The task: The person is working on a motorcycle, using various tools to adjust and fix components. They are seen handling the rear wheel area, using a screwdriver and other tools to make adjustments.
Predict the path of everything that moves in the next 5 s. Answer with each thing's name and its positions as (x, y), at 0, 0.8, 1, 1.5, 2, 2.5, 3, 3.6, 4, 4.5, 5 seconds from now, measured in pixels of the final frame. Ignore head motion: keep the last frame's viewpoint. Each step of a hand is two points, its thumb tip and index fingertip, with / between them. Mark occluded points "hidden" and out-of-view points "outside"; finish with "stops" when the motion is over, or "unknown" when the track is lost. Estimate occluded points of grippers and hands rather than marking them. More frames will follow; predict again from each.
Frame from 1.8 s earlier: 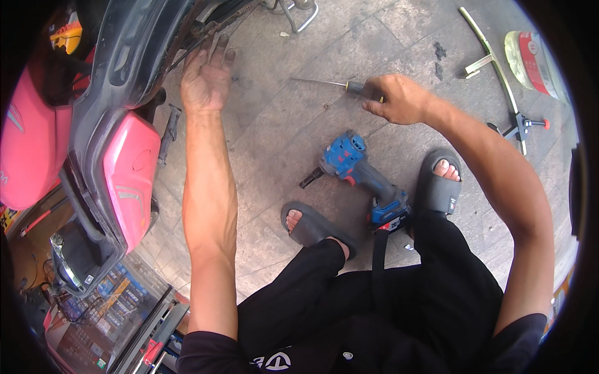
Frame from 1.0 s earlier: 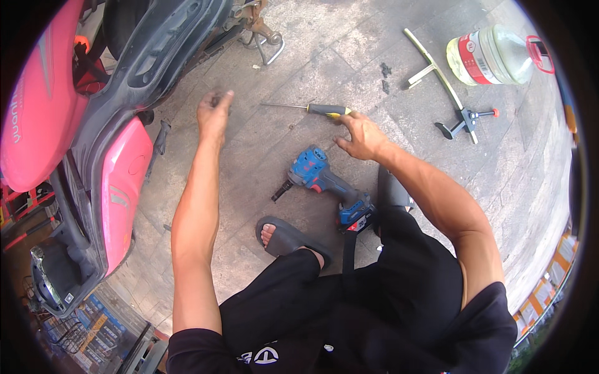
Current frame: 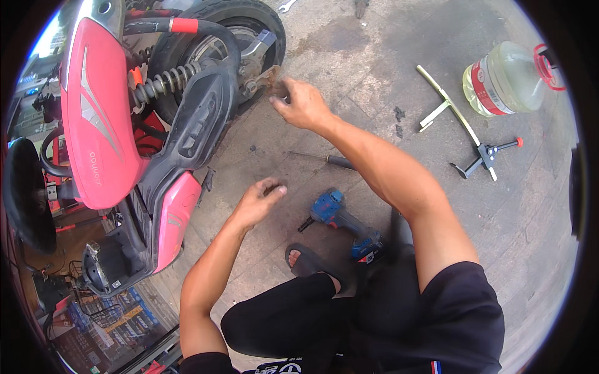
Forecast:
left hand: (284, 188)/(285, 183) (251, 255)/(239, 227) (248, 259)/(236, 231) (231, 268)/(220, 241) (221, 272)/(211, 243) (222, 268)/(210, 237) (225, 267)/(210, 234) (229, 278)/(216, 244) (229, 280)/(217, 248) (232, 280)/(221, 248) (234, 282)/(223, 246)
right hand: (276, 101)/(283, 90) (247, 101)/(260, 89) (246, 102)/(260, 92) (241, 97)/(258, 89) (242, 98)/(257, 89) (242, 101)/(255, 92) (239, 102)/(254, 90) (242, 89)/(257, 98) (246, 99)/(258, 85) (240, 96)/(255, 81) (244, 100)/(259, 84)

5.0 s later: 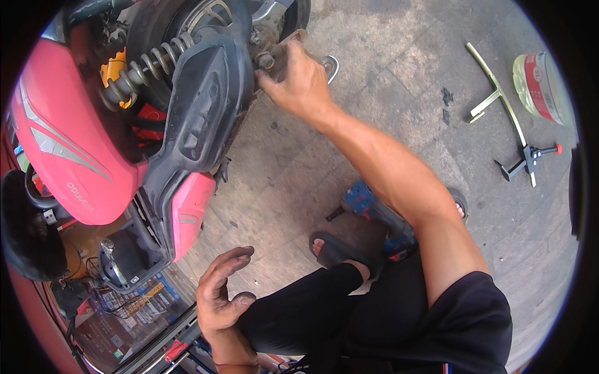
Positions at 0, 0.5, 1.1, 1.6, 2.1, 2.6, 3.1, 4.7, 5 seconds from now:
right hand: (260, 74)/(279, 53) (261, 72)/(278, 61) (259, 70)/(279, 61) (260, 72)/(278, 64) (266, 78)/(281, 47) (259, 84)/(274, 57) (259, 83)/(274, 64) (260, 81)/(272, 63) (264, 81)/(278, 61)

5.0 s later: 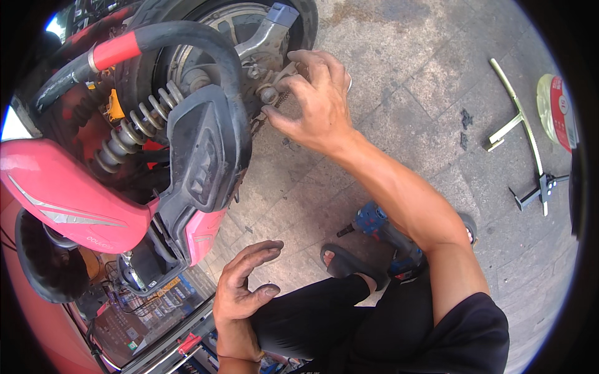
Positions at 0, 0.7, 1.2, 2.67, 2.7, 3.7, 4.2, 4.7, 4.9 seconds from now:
right hand: (270, 110)/(283, 87) (263, 101)/(284, 93) (261, 100)/(284, 105) (245, 130)/(254, 125) stops

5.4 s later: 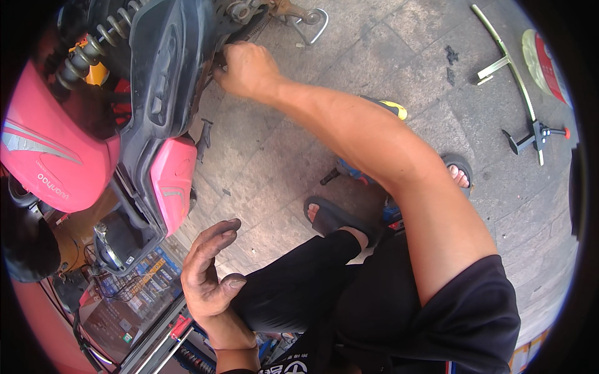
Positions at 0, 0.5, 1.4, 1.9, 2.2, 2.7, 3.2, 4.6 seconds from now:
left hand: (250, 286)/(229, 234) (248, 133)/(250, 120) (208, 51)/(221, 39) (209, 60)/(215, 51) (207, 62)/(214, 52) (204, 64)/(214, 50) (199, 61)/(212, 48) (199, 88)/(207, 67)
right hand: (218, 68)/(228, 64) (220, 65)/(231, 59) (227, 61)/(233, 55) (221, 66)/(230, 64) (220, 64)/(225, 63) (218, 64)/(226, 64) (219, 69)/(228, 67) (230, 74)/(228, 61)

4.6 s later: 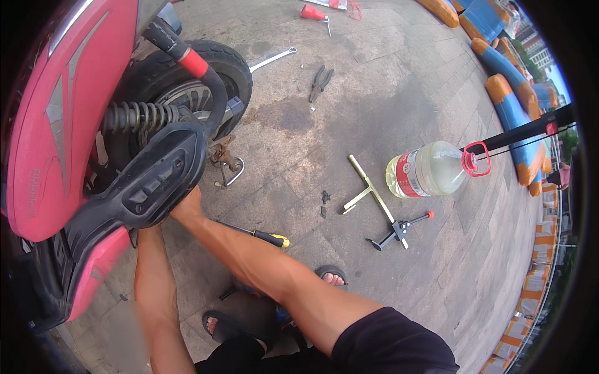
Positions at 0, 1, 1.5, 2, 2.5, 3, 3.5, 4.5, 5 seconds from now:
right hand: (167, 190)/(169, 179) (171, 188)/(184, 163) (180, 183)/(186, 164) (184, 178)/(191, 158) (183, 179)/(190, 156) (184, 178)/(192, 154) (182, 179)/(191, 156) (182, 181)/(188, 161) (174, 183)/(182, 162)

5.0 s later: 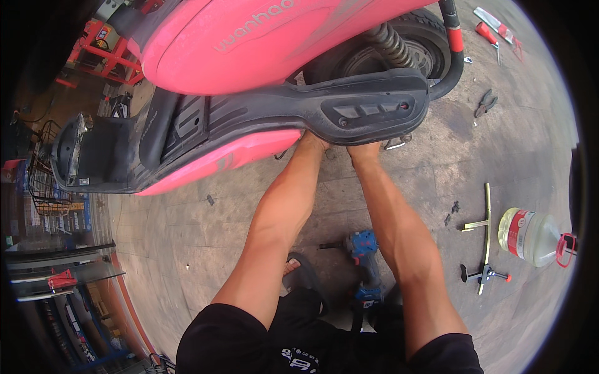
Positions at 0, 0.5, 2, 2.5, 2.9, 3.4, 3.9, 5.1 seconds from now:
right hand: (340, 120)/(355, 106) (338, 121)/(350, 110) (334, 121)/(339, 115) (334, 120)/(339, 114) (334, 122)/(339, 115) (336, 121)/(342, 112) (338, 120)/(345, 110) (339, 119)/(351, 104)

